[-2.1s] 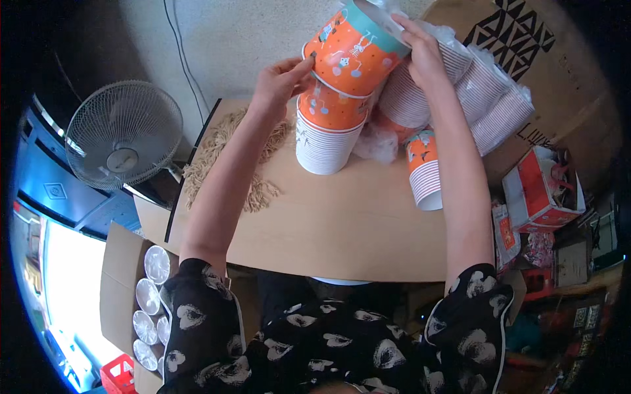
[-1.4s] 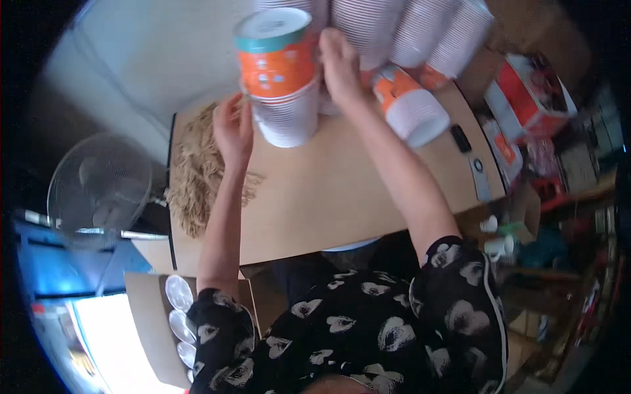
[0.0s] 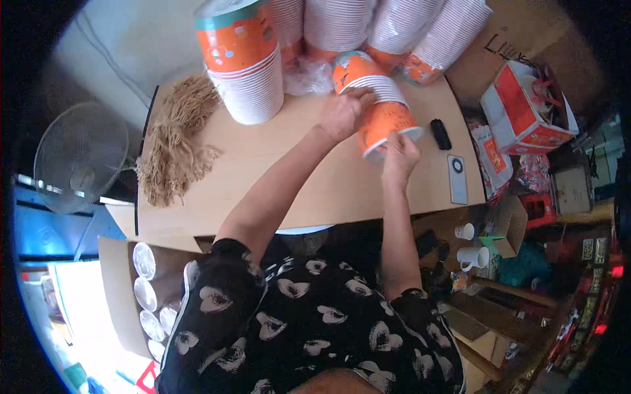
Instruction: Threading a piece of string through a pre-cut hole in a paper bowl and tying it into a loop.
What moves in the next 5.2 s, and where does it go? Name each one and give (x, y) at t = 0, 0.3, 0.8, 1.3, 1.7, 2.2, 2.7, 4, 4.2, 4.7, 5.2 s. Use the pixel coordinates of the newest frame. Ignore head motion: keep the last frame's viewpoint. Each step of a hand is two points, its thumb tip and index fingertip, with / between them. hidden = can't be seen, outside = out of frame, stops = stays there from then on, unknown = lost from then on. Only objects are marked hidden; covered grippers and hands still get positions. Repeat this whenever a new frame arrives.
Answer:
orange paper bowl with teal base: (388, 128) (380, 160) (283, 154) (278, 158) stops
piece of tan string: hidden hidden hidden hidden (252, 217) (275, 206) (277, 207) (320, 211) (312, 225) (313, 230) (359, 208)
left hand: (369, 110)/(377, 96) (351, 135)/(356, 120) (199, 161)/(196, 159) (197, 156)/(195, 161) (248, 220)/(248, 224) (279, 240)/(266, 215) (300, 215)/(323, 216) (323, 248)/(322, 239) (316, 232)/(315, 218) (307, 226)/(311, 225) (285, 206)/(286, 181)
right hand: (389, 133)/(386, 132) (389, 183)/(388, 180) (275, 192)/(273, 185) (295, 219)/(291, 211) (263, 218)/(258, 218) (315, 213)/(310, 221) (314, 241)/(311, 245) (319, 218)/(315, 220) (318, 224)/(316, 223) (321, 233)/(317, 235) (366, 206)/(363, 206)

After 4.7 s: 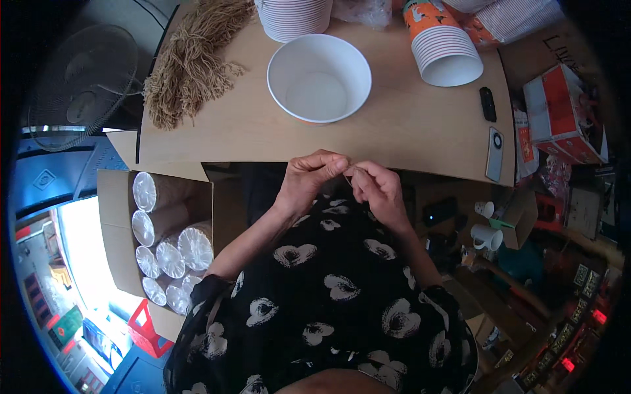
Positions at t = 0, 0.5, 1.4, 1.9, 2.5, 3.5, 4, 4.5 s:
orange paper bowl with teal base: (319, 79) (319, 79) (340, 123) (349, 124) (344, 130) (344, 130) (343, 126) (327, 116)
piece of tan string: (348, 169) (404, 153) (364, 102) (382, 104) (358, 124) (360, 131) (360, 116) (374, 103)
left hand: (342, 163)/(346, 162) (320, 136)/(328, 105) (322, 125)/(324, 121) (346, 167)/(352, 154) (337, 97)/(344, 85) (344, 92)/(346, 90) (261, 150)/(252, 142) (318, 131)/(321, 121)
right hand: (356, 174)/(350, 176) (412, 153)/(407, 153) (370, 111)/(375, 107) (395, 114)/(394, 110) (375, 131)/(374, 129) (377, 139)/(375, 133) (374, 123)/(374, 121) (378, 120)/(381, 115)

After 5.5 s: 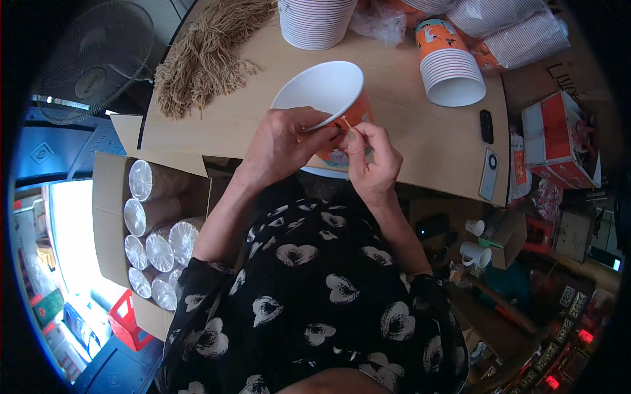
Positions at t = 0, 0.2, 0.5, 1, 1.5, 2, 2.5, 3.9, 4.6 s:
orange paper bowl with teal base: (325, 108) (319, 102) (321, 96) (331, 92) (315, 90) (307, 91) stops
piece of tan string: (348, 124) (346, 121) (358, 122) (362, 123) (375, 122) (410, 129) (419, 127) (392, 120) (388, 119)
left hand: (331, 135)/(335, 125) (341, 138)/(345, 134) (348, 140)/(357, 127) (355, 136)/(360, 125) (342, 135)/(346, 118) (415, 111)/(409, 122) (413, 121)/(406, 133) (381, 124)/(385, 115) (378, 124)/(381, 117)
right hand: (350, 134)/(354, 129) (350, 134)/(354, 130) (358, 135)/(358, 131) (366, 129)/(370, 117) (397, 122)/(398, 120) (422, 130)/(421, 124) (447, 122)/(431, 116) (400, 114)/(394, 118) (392, 113)/(388, 117)

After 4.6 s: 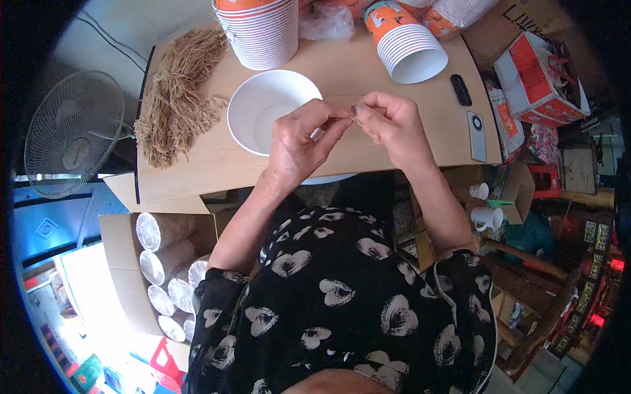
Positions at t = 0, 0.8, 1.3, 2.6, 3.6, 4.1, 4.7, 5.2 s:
piece of tan string: (354, 114) (347, 115) (351, 116) (361, 124) (352, 130) (349, 132) stops
left hand: (346, 122)/(346, 115) (340, 114)/(343, 106) (343, 117)/(346, 112) (344, 124)/(346, 120) (344, 135)/(345, 129) stops
right hand: (356, 108)/(354, 113) (353, 127)/(357, 113) (359, 117)/(359, 117) (372, 99)/(362, 104) (362, 126)/(356, 128) (355, 128)/(350, 129) (359, 127)/(356, 129) (359, 128)/(356, 131)

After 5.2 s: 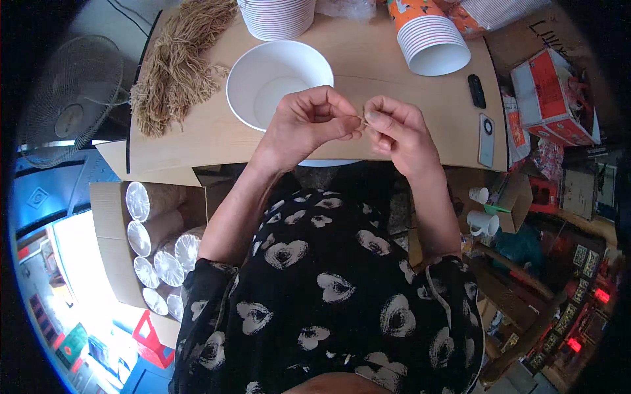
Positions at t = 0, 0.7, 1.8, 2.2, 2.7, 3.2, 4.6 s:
orange paper bowl with teal base: (280, 86) (280, 86) (280, 86) (285, 89) (284, 77) (290, 76) (288, 89)
piece of tan string: (363, 121) (362, 120) (407, 149) (409, 149) (402, 118) (380, 78) (334, 61)
left hand: (354, 124)/(354, 117) (352, 123)/(354, 115) (369, 141)/(370, 134) (324, 131)/(322, 127) (285, 126)/(290, 107) (370, 153)/(366, 146) (275, 108)/(278, 104)
right hand: (372, 114)/(367, 117) (371, 114)/(365, 117) (439, 164)/(440, 167) (516, 203)/(506, 199) (486, 136)/(480, 132) (422, 107)/(414, 104) (380, 74)/(381, 69)

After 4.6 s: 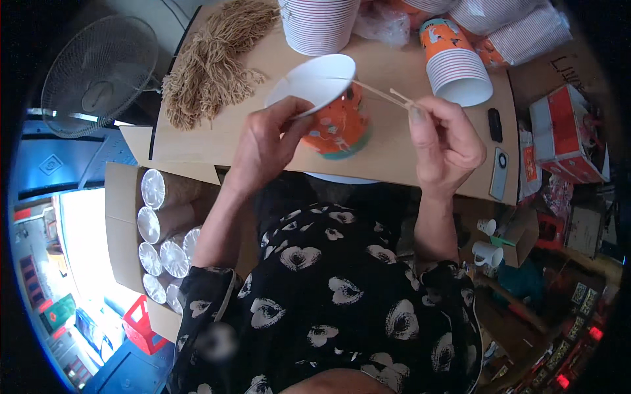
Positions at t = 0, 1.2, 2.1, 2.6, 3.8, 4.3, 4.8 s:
orange paper bowl with teal base: (323, 106) (317, 115) (311, 104) stops
piece of tan string: (375, 91) (351, 70) (348, 82) (361, 93) (337, 115) (334, 120) (336, 115)
left hand: (310, 123)/(312, 119) (320, 127)/(317, 117) (329, 146)/(331, 136) (319, 125)/(318, 119) (340, 122)/(350, 128) (338, 127)/(345, 134) (335, 126)/(345, 131)
right hand: (412, 107)/(414, 103) (349, 127)/(353, 124) (340, 148)/(343, 143) (363, 151)/(362, 136) (366, 126)/(360, 105) (365, 129)/(363, 119) (360, 137)/(362, 134)

